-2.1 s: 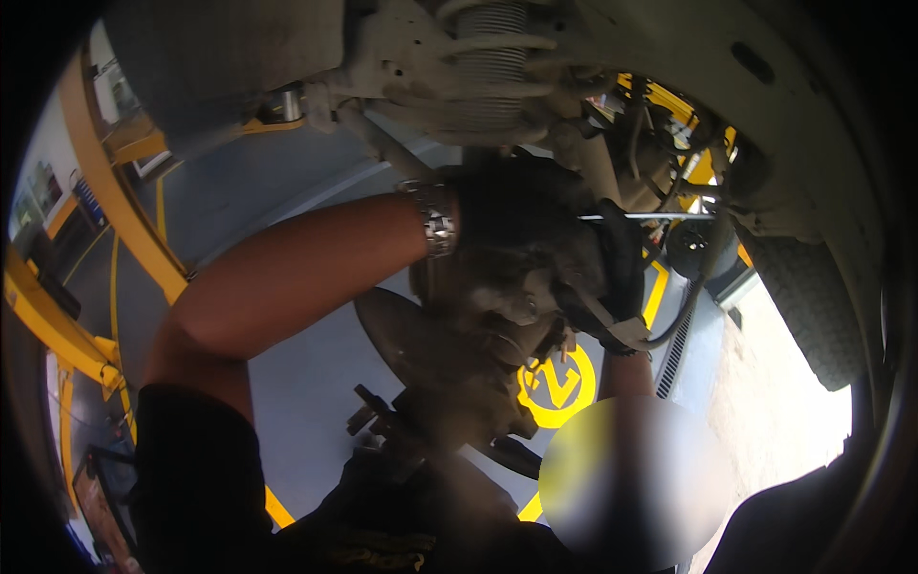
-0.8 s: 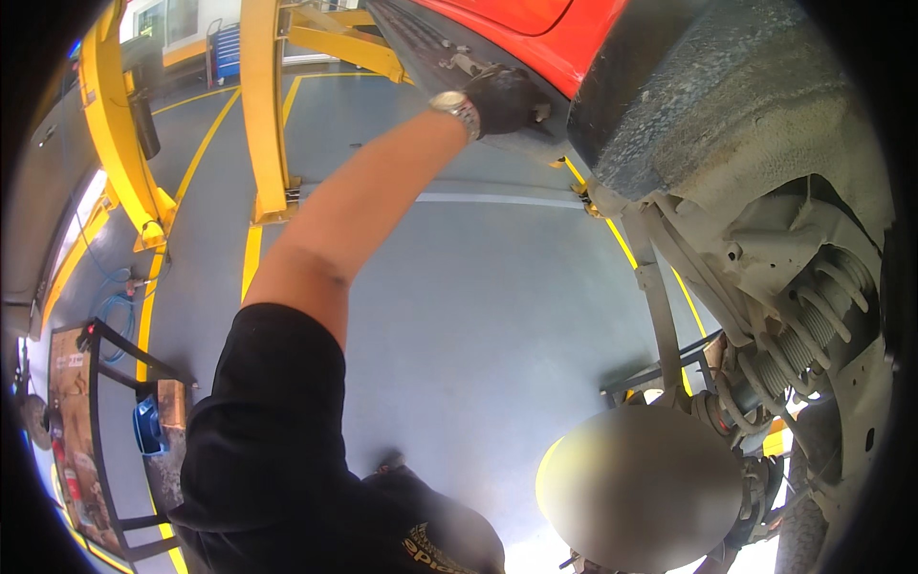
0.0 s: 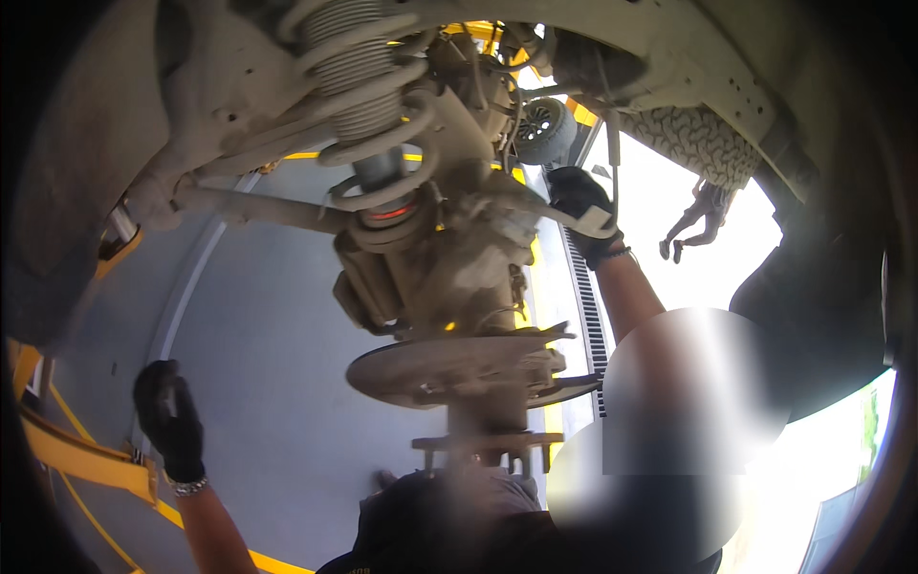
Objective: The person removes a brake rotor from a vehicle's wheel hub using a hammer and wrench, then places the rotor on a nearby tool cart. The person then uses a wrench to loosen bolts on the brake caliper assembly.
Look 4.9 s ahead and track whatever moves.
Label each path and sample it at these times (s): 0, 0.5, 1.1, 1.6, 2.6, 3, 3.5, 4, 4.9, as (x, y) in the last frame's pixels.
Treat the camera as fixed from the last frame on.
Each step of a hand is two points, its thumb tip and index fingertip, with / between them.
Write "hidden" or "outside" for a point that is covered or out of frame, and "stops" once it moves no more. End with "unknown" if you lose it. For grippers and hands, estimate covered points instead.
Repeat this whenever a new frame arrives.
silver L-shaped hex wrench: hidden (550, 154) (540, 139) (536, 146) (521, 131) (504, 120) (485, 109) (512, 127) (480, 149)
left hand: (169, 377)/(164, 365) (463, 171)/(498, 141) (549, 123)/(539, 82) (554, 96)/(545, 77) (501, 123)/(508, 111) (443, 119)/(454, 115) (464, 110)/(466, 110) (517, 120)/(521, 124) (488, 125)/(487, 130)
right hand: (548, 202)/(544, 184) (538, 207)/(533, 185) (514, 198)/(507, 184) (514, 197)/(507, 187) (475, 196)/(474, 185) (450, 167)/(450, 166) (467, 161)/(463, 160) (484, 174)/(479, 163) (525, 166)/(523, 169)

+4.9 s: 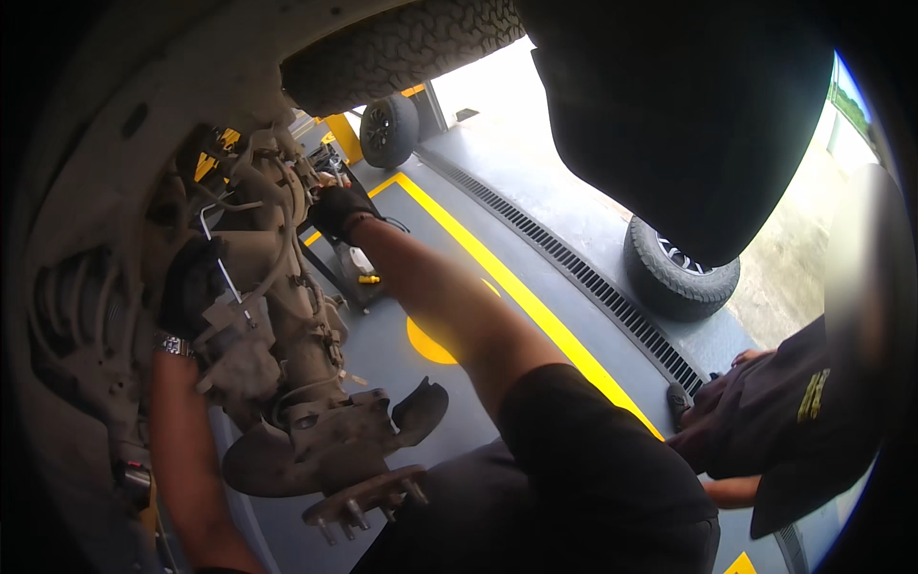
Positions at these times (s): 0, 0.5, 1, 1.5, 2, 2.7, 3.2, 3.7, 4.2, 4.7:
silver L-shaped hex wrench: (224, 268) (234, 250) (226, 242) (231, 246) (234, 257) (234, 235) (195, 255) (154, 278) (139, 543) (120, 519)
left hand: (211, 249)/(216, 251) (229, 243)/(237, 237) (229, 246)/(232, 234) (223, 234)/(234, 230) (228, 227)/(231, 236) (234, 231)/(238, 231) (196, 242)/(196, 226) (171, 295)/(142, 272) (140, 541)/(137, 537) (122, 517)/(114, 515)
right hand: (312, 209)/(319, 209) (291, 279)/(286, 267) (239, 287)/(225, 279) (238, 276)/(234, 276) (274, 315)/(255, 307) (261, 307)/(257, 303) (243, 243)/(232, 236) (212, 236)/(202, 237) (260, 214)/(254, 209) (308, 217)/(295, 203)

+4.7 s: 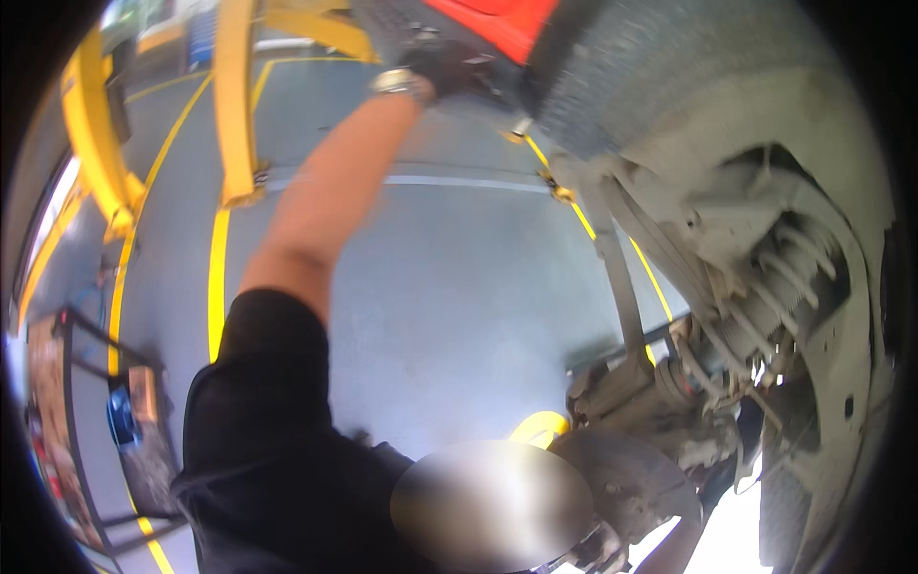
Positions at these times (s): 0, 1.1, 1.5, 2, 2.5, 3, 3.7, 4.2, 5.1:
silver L-shaped hex wrench: (473, 62) hidden hidden (653, 414) (674, 396) (671, 393) hidden hidden hidden
gray metal brake caliper: (703, 448) (687, 433) (689, 450) (683, 443) (685, 444) (682, 434) (682, 434) (681, 429) (678, 425)
left hand: (480, 70)/(475, 52) (663, 354)/(689, 347) (684, 398)/(683, 393) (703, 406)/(691, 406) (663, 437)/(687, 389) (664, 444)/(662, 397) (656, 433)/(652, 419) (651, 433)/(647, 421) (653, 429)/(653, 415)
right hand: (720, 439)/(729, 425) (690, 429)/(703, 406) (683, 421)/(705, 407) (678, 421)/(708, 414) (710, 447)/(710, 386) (694, 412)/(695, 389) (697, 403)/(705, 388) (692, 404)/(693, 384) (689, 407)/(696, 384)

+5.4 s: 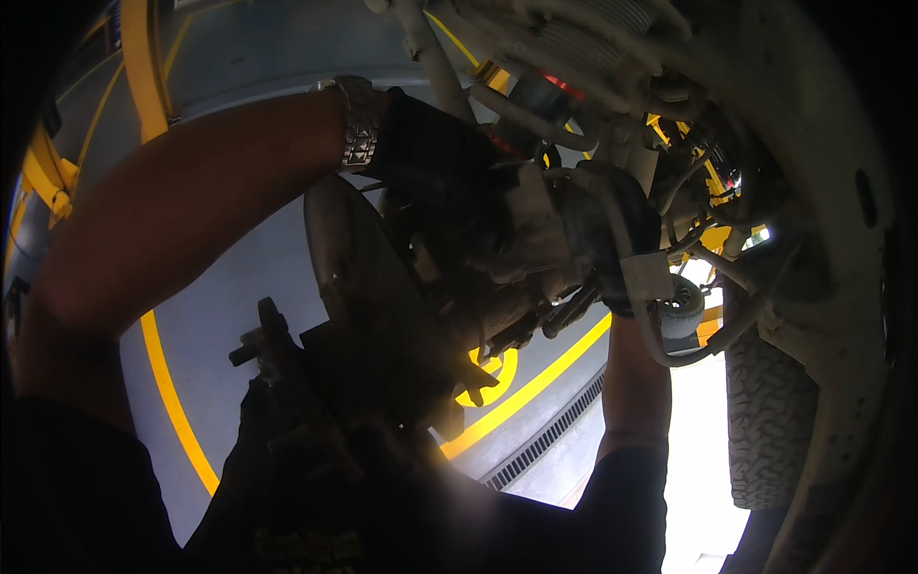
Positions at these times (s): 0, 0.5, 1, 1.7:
left hand: (502, 208)/(511, 219) (479, 212)/(486, 216) (497, 205)/(501, 215) (484, 218)/(477, 218)
right hand: (579, 210)/(573, 170) (580, 192)/(567, 165) (590, 190)/(580, 161) (642, 217)/(642, 186)

